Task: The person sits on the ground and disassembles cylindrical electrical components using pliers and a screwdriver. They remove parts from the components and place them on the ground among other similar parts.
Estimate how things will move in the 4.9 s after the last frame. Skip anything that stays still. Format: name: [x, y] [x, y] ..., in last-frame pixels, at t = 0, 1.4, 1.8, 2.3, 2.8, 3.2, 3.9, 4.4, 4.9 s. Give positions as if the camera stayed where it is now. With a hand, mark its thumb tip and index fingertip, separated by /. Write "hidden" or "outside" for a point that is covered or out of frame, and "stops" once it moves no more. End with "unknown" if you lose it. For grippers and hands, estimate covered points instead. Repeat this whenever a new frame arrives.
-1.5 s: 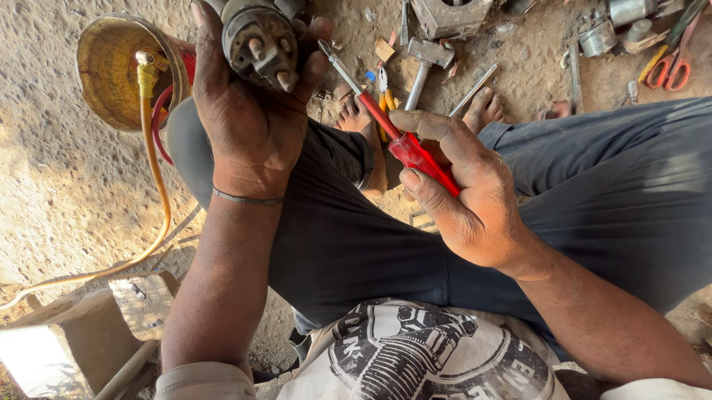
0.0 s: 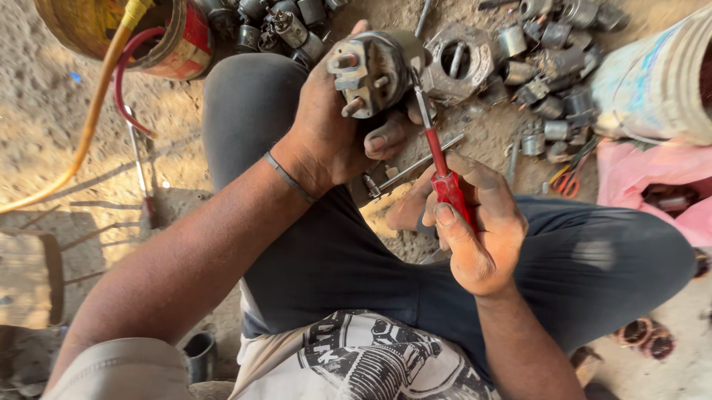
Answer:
dark cylindrical starter solenoid: [376, 71] [409, 106] [428, 158] [424, 171] [465, 166] [453, 114] [414, 137] [551, 141] hidden
red-handled screwdriver: [439, 161] [471, 135] [451, 191] [457, 186] [463, 181] [467, 178] [603, 199] outside [706, 175]
left hand: [355, 23]/[412, 76] [404, 71]/[398, 52] [466, 180]/[448, 136] [447, 138]/[430, 126] [476, 224]/[492, 137] [457, 79]/[452, 77] [425, 159]/[408, 142] [565, 160]/[570, 143] [490, 343]/[515, 328]
right hand: [442, 205]/[456, 157] [445, 184]/[462, 142] [390, 213]/[419, 181] [371, 194]/[416, 161] [407, 206]/[436, 154] [421, 179]/[438, 158] outside/[683, 175] outside outside/[695, 202]

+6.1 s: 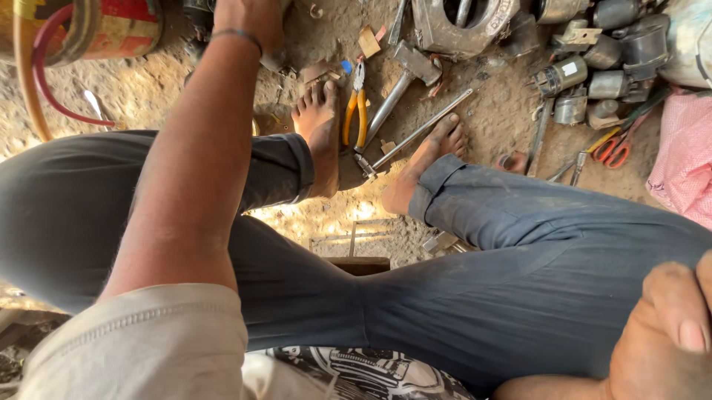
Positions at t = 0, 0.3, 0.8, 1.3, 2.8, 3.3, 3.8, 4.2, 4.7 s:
red-handled screwdriver: hidden hidden [576, 196] [458, 174] [377, 126] [352, 122] stops
grey cylindrical starter solenoid: hidden hidden outside [327, 95] hidden hidden hidden outside [284, 1]
steel socket wrench: [417, 133] [417, 133] [417, 133] [417, 133] [417, 133] [408, 148] [433, 131] [343, 135] [465, 126]
left hand: [276, 22]/[279, 10] [278, 40]/[284, 30] [353, 21]/outside unknown
right hand: outside/[668, 281] outside/[673, 275] [599, 278]/[589, 262] [429, 211]/[439, 199] [390, 179]/[394, 159] [368, 205]/[371, 191] [362, 176]/[361, 168] [306, 165]/[322, 144] [520, 178]/[479, 159]

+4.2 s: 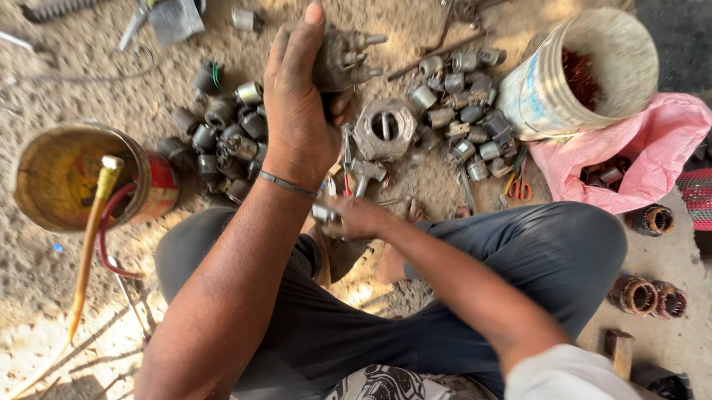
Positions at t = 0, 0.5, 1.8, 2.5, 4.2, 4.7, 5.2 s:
grey cylindrical starter solenoid: [339, 60] [377, 90] [366, 110] [413, 130] hidden hidden hidden
steel socket wrench: [339, 212] [442, 160] [487, 158] [520, 230] [393, 207] stops
yellow-handled pliers: [330, 187] [330, 187] [330, 187] [330, 187] [330, 187] [346, 209] [430, 149]
left hand: [310, 18]/[316, 41] [367, 56]/[365, 66] [357, 69]/[368, 103] [439, 127]/[410, 111] unknown
right hand: [329, 228]/[335, 212] [470, 123]/[453, 134] [464, 152]/[458, 149] [485, 127]/[458, 151] [341, 216]/[342, 205] [346, 201]/[357, 194] [418, 167]/[406, 148]

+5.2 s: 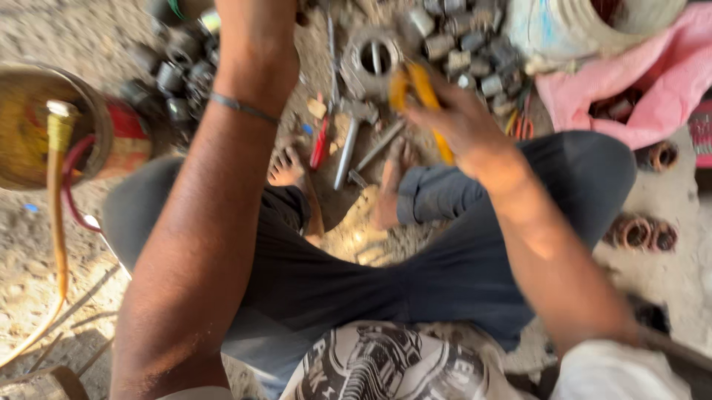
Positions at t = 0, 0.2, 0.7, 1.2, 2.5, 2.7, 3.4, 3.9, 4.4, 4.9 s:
grey cylindrical starter solenoid: hidden [319, 5] [361, 41] [351, 44] [366, 47] [361, 51] [369, 72] [405, 82] [411, 87] [412, 89]
yellow-handled pliers: [421, 98] [418, 143] [414, 156] [400, 136] [411, 145] [404, 129] [437, 194] stops
left hand: outside outside outside outside outside outside/[350, 1] [375, 15]/[362, 31] [414, 58]/[389, 59] [420, 62]/[393, 64] [425, 65]/[396, 63]
right hand: [408, 117]/[396, 98] [412, 175]/[387, 139] [428, 220]/[371, 199] [391, 186]/[383, 146] [418, 198]/[382, 178] [402, 170]/[408, 155] [426, 76]/[413, 101] [445, 68]/[429, 75] [451, 75]/[429, 76] [450, 86]/[430, 82]

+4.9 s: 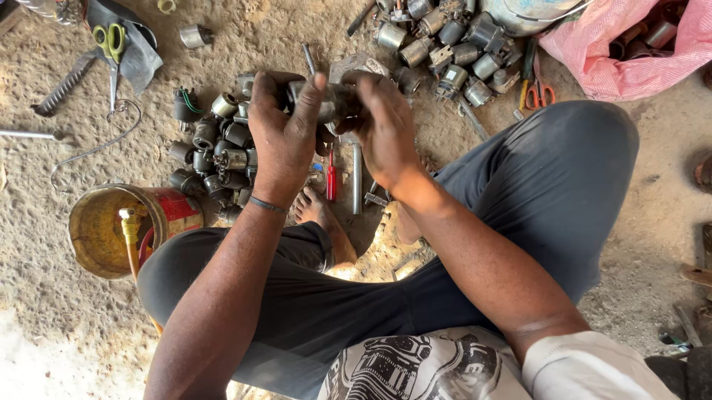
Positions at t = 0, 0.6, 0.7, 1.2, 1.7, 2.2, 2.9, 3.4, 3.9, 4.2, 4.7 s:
grey cylindrical starter solenoid: [329, 102] [326, 102] [323, 106] [311, 110] [308, 111] [306, 107] [295, 96] [298, 103] [300, 105] [302, 104] [303, 89]
left hand: [321, 80]/[304, 86] [313, 79]/[303, 89] [305, 73]/[300, 86] [288, 69]/[289, 92] [292, 68]/[290, 90] [290, 66]/[287, 87] [271, 61]/[275, 80] [269, 60]/[276, 84] [278, 63]/[280, 85] [293, 67]/[292, 79] [315, 81]/[298, 83]
right hand: [364, 84]/[352, 85] [364, 82]/[345, 84] [356, 94]/[341, 89] [339, 107]/[327, 101] [336, 112]/[328, 101] [336, 112]/[329, 100] [323, 119]/[320, 112] [318, 130]/[313, 116] [321, 127]/[327, 124] [325, 115]/[323, 129] [343, 93]/[352, 104]

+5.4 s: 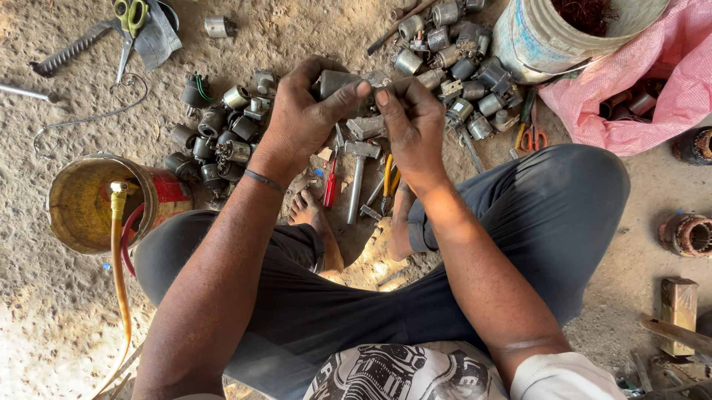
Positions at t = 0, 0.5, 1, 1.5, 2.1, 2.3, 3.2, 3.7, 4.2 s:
grey cylindrical starter solenoid: [347, 93] [358, 100] [360, 104] [357, 101] [365, 106] [359, 102] [358, 104] [354, 99] [355, 97]
left hand: [363, 85]/[347, 80] [359, 76]/[341, 105] [361, 79]/[334, 107] [361, 78]/[335, 105] [365, 80]/[341, 95] [367, 82]/[341, 92] [366, 82]/[338, 93] [356, 73]/[334, 101] [363, 79]/[330, 88]
right hand: [380, 94]/[383, 102] [391, 90]/[379, 93] [395, 90]/[384, 93] [393, 98]/[381, 100] [401, 95]/[386, 86] [397, 100]/[384, 97] [399, 95]/[383, 97] [389, 96]/[389, 93] [389, 87]/[387, 103]

